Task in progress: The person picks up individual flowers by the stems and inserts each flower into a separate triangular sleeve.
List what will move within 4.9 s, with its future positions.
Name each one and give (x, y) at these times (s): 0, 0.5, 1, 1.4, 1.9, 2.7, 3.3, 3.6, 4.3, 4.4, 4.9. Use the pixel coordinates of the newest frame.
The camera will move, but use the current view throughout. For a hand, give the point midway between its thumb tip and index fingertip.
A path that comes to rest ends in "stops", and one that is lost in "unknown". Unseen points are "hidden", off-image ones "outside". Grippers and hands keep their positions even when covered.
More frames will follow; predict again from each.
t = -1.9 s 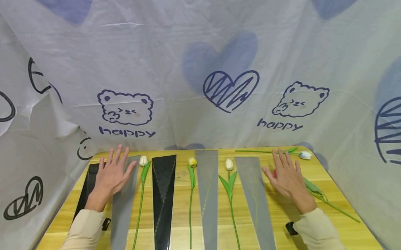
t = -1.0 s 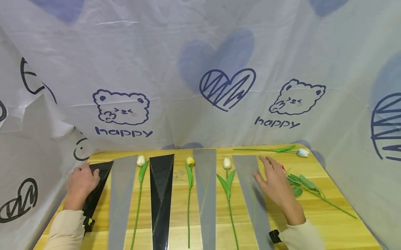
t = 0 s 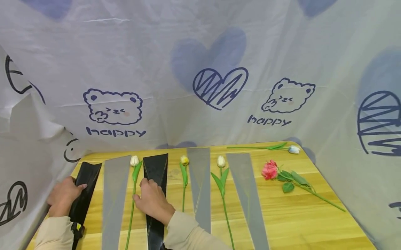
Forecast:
black triangular flower sleeve: (82, 200) (83, 204) (92, 195) (124, 185) (156, 187) (155, 194) (157, 195) stops
white tulip: (134, 191) (134, 188) (149, 180) (182, 160) (216, 153) (236, 145) (261, 137) (243, 138) (209, 151) (209, 151) (204, 154)
left hand: (85, 180) (84, 181) (101, 168) (130, 154) (161, 162) (173, 166) (178, 170) (181, 171) stops
right hand: (139, 187) (134, 188) (151, 178) (181, 162) (212, 151) (234, 141) (251, 138) (233, 140) (207, 151) (207, 151) (204, 153)

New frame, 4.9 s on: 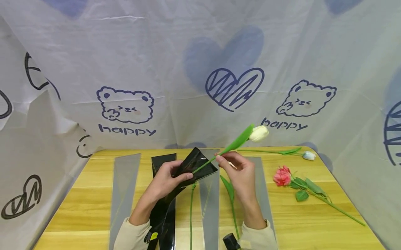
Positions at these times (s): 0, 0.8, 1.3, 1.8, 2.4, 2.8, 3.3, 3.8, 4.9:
black triangular flower sleeve: (169, 197) (177, 190) (176, 193) (176, 193) (176, 195) (184, 179) (184, 178) (179, 182) (197, 180)
white tulip: (216, 157) (200, 172) (197, 173) (197, 175) (192, 176) (200, 172) (198, 174) (190, 172) (202, 170)
left hand: (192, 170) (196, 171) (194, 172) (196, 171) (198, 171) (194, 178) (194, 175) (189, 172) (188, 168)
right hand: (215, 156) (205, 166) (224, 153) (223, 153) (209, 159) (227, 153) (226, 156) (227, 155) (215, 153)

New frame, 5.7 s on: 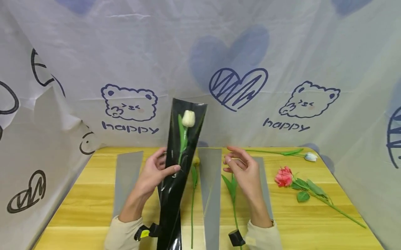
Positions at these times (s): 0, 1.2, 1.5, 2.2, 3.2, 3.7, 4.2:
black triangular flower sleeve: (176, 176) (92, 203) stops
white tulip: (180, 161) (98, 193) stops
gray triangular flower sleeve: (123, 193) (123, 193) (123, 193) (135, 200) (140, 188) (161, 189) (170, 188)
white tulip: (234, 201) (234, 201) (234, 201) (235, 200) (239, 182) (242, 171) (242, 167)
left hand: (177, 157) (95, 187) (102, 179) (141, 177) (147, 158) (157, 146) (164, 152)
right hand: (224, 151) (237, 171) (237, 180) (233, 201) (235, 181) (238, 170) (238, 166)

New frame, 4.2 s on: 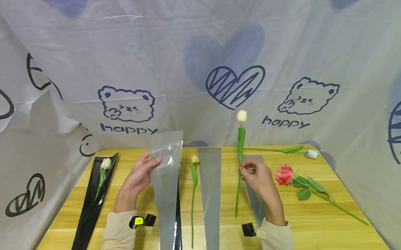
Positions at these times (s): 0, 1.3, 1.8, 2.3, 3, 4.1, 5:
gray triangular flower sleeve: (167, 189) (169, 195) (171, 195) (172, 195) (174, 193) (183, 177) (186, 181)
white tulip: (240, 165) (276, 144) (260, 143) (243, 146) (223, 156) (213, 154) (211, 170)
left hand: (162, 153) (187, 167) (191, 169) (193, 168) (196, 169) (197, 163) (201, 167)
right hand: (237, 165) (268, 143) (250, 145) (233, 148) (218, 159) (247, 146) (243, 148)

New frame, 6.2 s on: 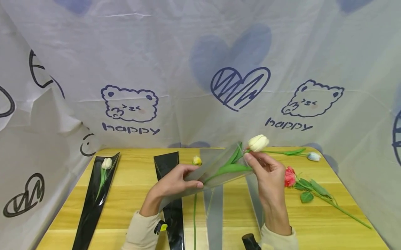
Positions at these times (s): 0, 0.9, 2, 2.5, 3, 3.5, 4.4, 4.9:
gray triangular flower sleeve: (190, 189) (190, 183) (214, 181) (207, 178) (209, 176) (209, 176) (139, 185) (125, 201)
white tulip: (212, 177) (201, 176) (223, 169) (216, 167) (212, 169) (215, 164) (146, 173) (129, 186)
left hand: (203, 179) (201, 173) (208, 165) (203, 156) (201, 156) (208, 159) (147, 166) (130, 180)
right hand: (243, 153) (243, 155) (234, 152) (227, 150) (223, 151) (227, 151) (238, 150) (220, 162)

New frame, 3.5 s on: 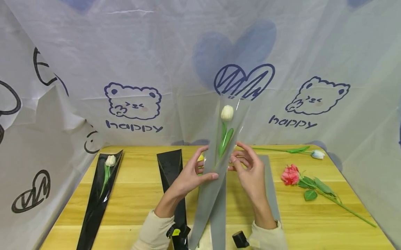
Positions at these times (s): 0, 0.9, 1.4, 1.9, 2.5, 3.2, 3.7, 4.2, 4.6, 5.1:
gray triangular flower sleeve: (213, 174) (143, 182) (128, 198) stops
white tulip: (219, 161) (150, 171) (133, 183) stops
black triangular flower sleeve: (171, 174) (171, 174) (171, 174) (171, 174) (176, 195) (167, 193) (177, 190) (181, 188) (182, 191) (184, 191)
yellow tulip: (200, 158) (200, 158) (200, 158) (200, 158) (200, 190) (208, 188) (228, 167) (239, 157) (248, 152) (252, 152)
left hand: (211, 157) (151, 164) (133, 177) (137, 166) (168, 170) (171, 163) (179, 157) (184, 159) (190, 161) (191, 160)
right hand: (230, 149) (241, 148) (223, 160) (210, 171) (196, 191) (207, 183) (225, 165) (235, 157) (243, 151) (245, 150)

